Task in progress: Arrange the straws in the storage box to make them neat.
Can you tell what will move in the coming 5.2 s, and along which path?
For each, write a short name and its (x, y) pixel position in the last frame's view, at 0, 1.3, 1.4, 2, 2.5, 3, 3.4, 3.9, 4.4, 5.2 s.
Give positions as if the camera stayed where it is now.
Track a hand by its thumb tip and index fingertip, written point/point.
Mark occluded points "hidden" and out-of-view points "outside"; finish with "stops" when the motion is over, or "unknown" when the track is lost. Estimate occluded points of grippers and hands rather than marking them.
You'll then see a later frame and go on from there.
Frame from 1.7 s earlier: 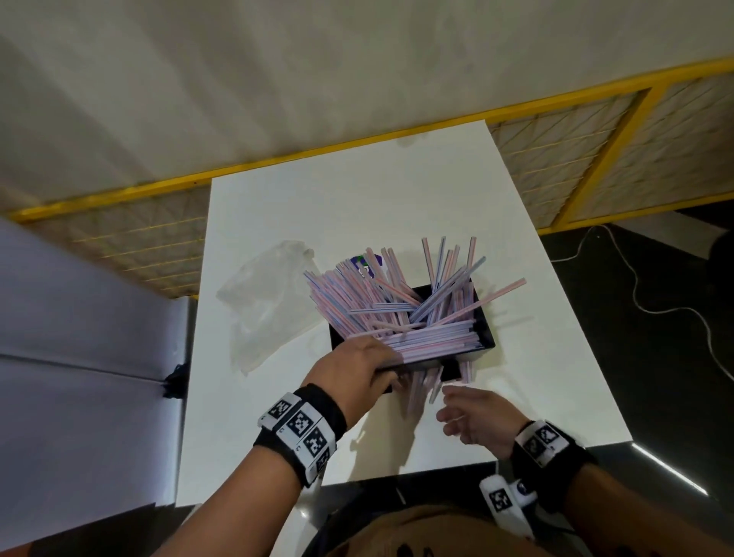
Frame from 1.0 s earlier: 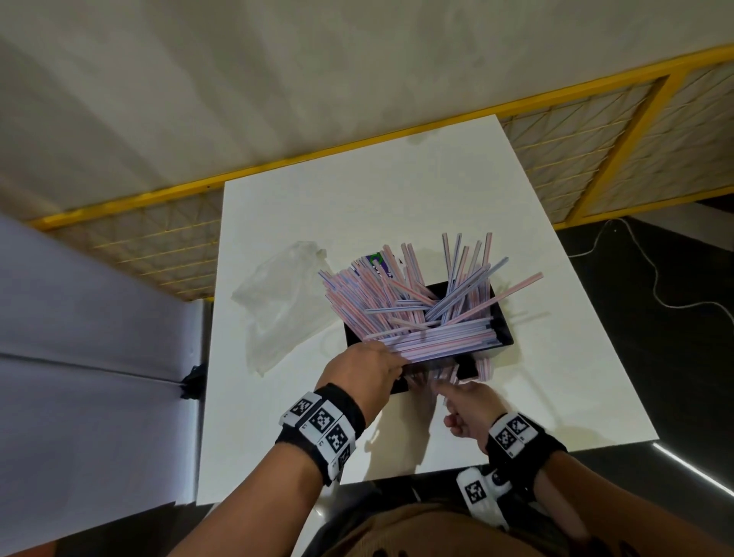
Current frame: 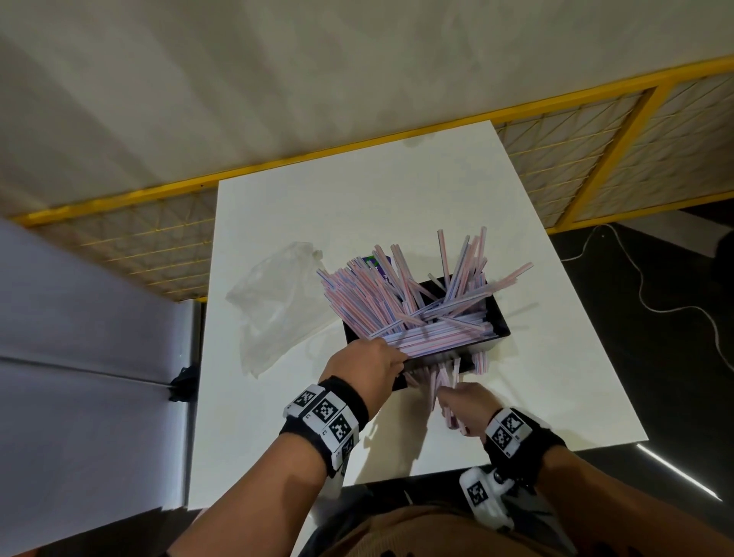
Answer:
small bunch of striped straws: (447, 379) (485, 412) (494, 415) (452, 354) (419, 338) hidden hidden hidden hidden hidden
small bunch of striped straws: hidden hidden hidden hidden hidden hidden hidden hidden (443, 380) (464, 382)
left hand: (395, 356)/(396, 366) (398, 353)/(405, 358) (400, 353)/(408, 355) (386, 313)/(400, 322) (392, 335)/(391, 328) (416, 354)/(405, 342) (411, 357)/(420, 351) (412, 351)/(419, 347) (412, 352)/(417, 351) (411, 354)/(418, 353)
right hand: (447, 404)/(449, 411) (497, 433)/(508, 453) (515, 437)/(524, 456) (503, 354)/(497, 359) (429, 342)/(431, 322) (427, 373)/(427, 342) (458, 373)/(469, 387) (440, 383)/(441, 388) (437, 384)/(445, 395) (447, 383)/(459, 399)

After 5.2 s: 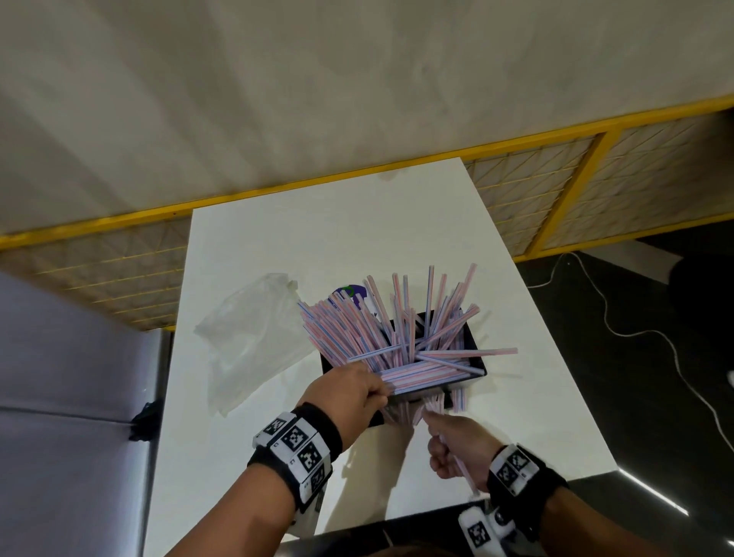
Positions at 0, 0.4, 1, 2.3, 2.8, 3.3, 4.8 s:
small bunch of striped straws: (439, 416) (458, 436) (460, 451) (387, 379) (399, 370) hidden hidden
left hand: (385, 390)/(392, 388) (384, 388)/(389, 390) (382, 388)/(389, 388) (353, 378)/(353, 378) (395, 392)/(388, 378) (411, 385)/(407, 364) (436, 368)/(421, 328)
right hand: (423, 418)/(435, 434) (466, 472)/(476, 489) (512, 487)/(528, 512) (394, 384)/(399, 373) (410, 373)/(406, 369) (473, 339)/(487, 317) (455, 309)/(457, 321)

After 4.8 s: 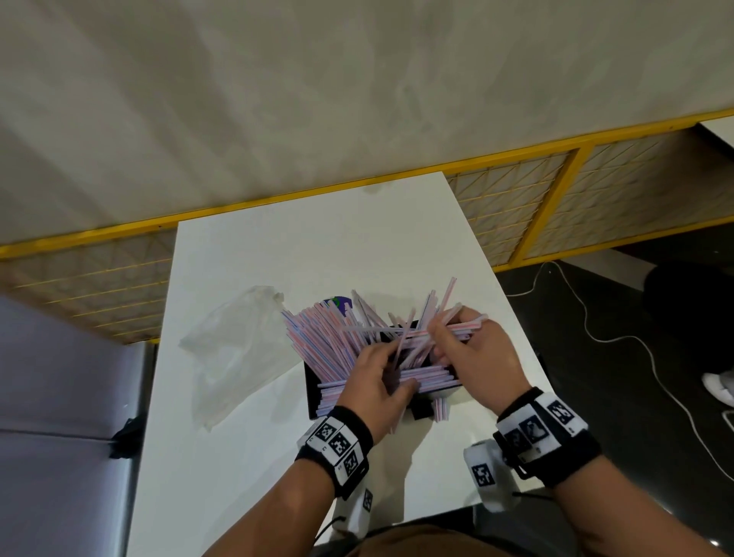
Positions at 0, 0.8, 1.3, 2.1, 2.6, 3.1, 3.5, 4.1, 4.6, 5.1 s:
small bunch of striped straws: (436, 334) (424, 349) (409, 355) (397, 360) (405, 360) hidden hidden hidden hidden hidden
left hand: (417, 378)/(403, 339) (394, 371)/(387, 341) (384, 375)/(390, 368) (379, 359)/(386, 349) (383, 356)/(399, 344) (397, 378)/(402, 346) (385, 376)/(386, 359) (377, 388)/(370, 374) (376, 389)/(370, 363) (381, 388)/(382, 368)
right hand: (434, 321)/(435, 332) (423, 336)/(423, 345) (416, 343)/(417, 347) (406, 372)/(403, 367) (421, 377)/(413, 364) (424, 392)/(418, 364) (433, 372)/(416, 362) (384, 417)/(388, 387) (385, 402)/(374, 370) (389, 404)/(385, 384)

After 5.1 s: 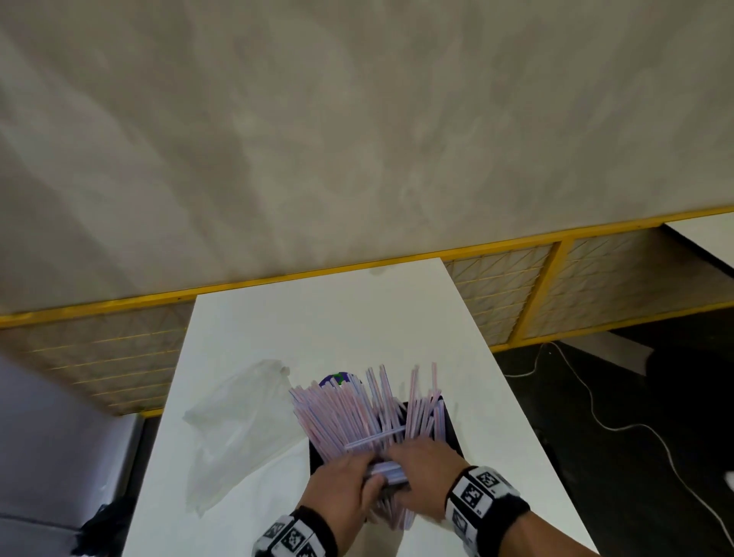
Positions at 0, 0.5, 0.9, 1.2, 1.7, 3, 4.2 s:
left hand: (384, 469)/(385, 448) (382, 469)/(383, 438) (381, 470)/(378, 439) (382, 468)/(378, 440) (380, 472)/(375, 443) (387, 474)/(379, 471) (309, 452)/(322, 447)
right hand: (392, 487)/(388, 466) (391, 487)/(386, 455) (393, 515)/(379, 454) (393, 516)/(381, 453) (389, 508)/(384, 468) (400, 511)/(401, 477) (400, 448)/(390, 438)

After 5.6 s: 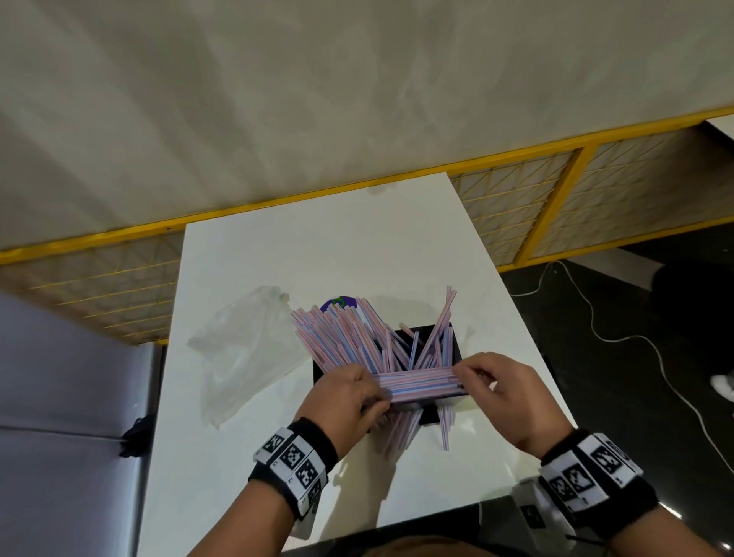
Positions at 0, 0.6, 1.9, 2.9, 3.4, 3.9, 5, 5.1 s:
small bunch of striped straws: hidden (448, 411) (453, 415) (448, 404) (461, 432) (499, 443) (396, 268) (368, 300)
left hand: (389, 402)/(390, 395) (393, 391)/(396, 393) (395, 390)/(394, 396) (394, 388)/(391, 396) (394, 388)/(390, 397) (393, 389)/(391, 397) (388, 340)/(364, 305) (377, 340)/(348, 304)
right hand: (463, 369)/(456, 378) (454, 412)/(454, 409) (454, 415)/(466, 423) (442, 402)/(452, 417) (466, 437)/(474, 453) (525, 470)/(541, 490) (406, 297)/(396, 305) (388, 322)/(387, 330)

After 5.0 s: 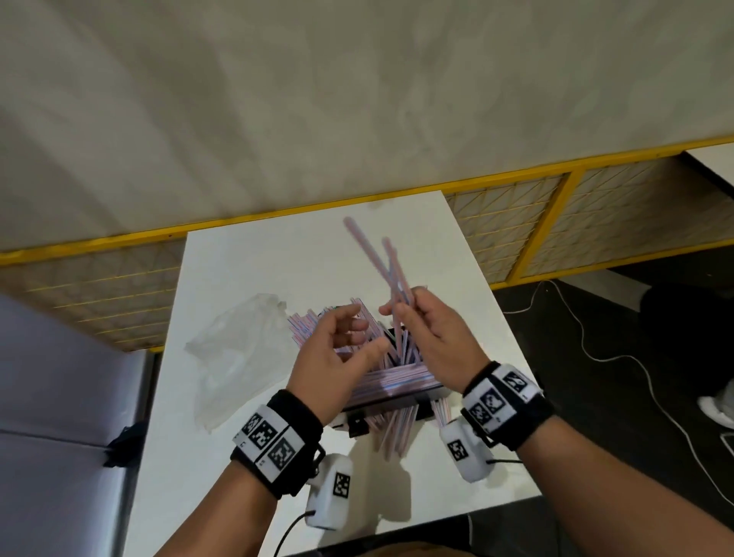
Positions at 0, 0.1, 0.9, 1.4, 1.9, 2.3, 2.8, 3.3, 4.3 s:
small bunch of striped straws: (391, 276) (364, 306) (379, 380) hidden hidden hidden hidden hidden hidden
small bunch of striped straws: hidden hidden hidden (437, 411) (441, 412) (439, 409) (439, 406) (447, 421) (387, 351)
left hand: (382, 343)/(361, 310) (372, 342)/(345, 310) (374, 383)/(371, 375) (370, 393)/(372, 382) (363, 397)/(372, 395) (363, 396)/(368, 400) (362, 398)/(367, 401) (362, 396)/(366, 400) (330, 380)/(322, 347)
right hand: (400, 303)/(390, 311) (383, 328)/(381, 335) (381, 383)/(385, 366) (432, 368)/(424, 371) (445, 419)/(450, 413) (436, 418)/(442, 427) (437, 416)/(439, 417) (448, 438)/(456, 456) (422, 362)/(424, 371)

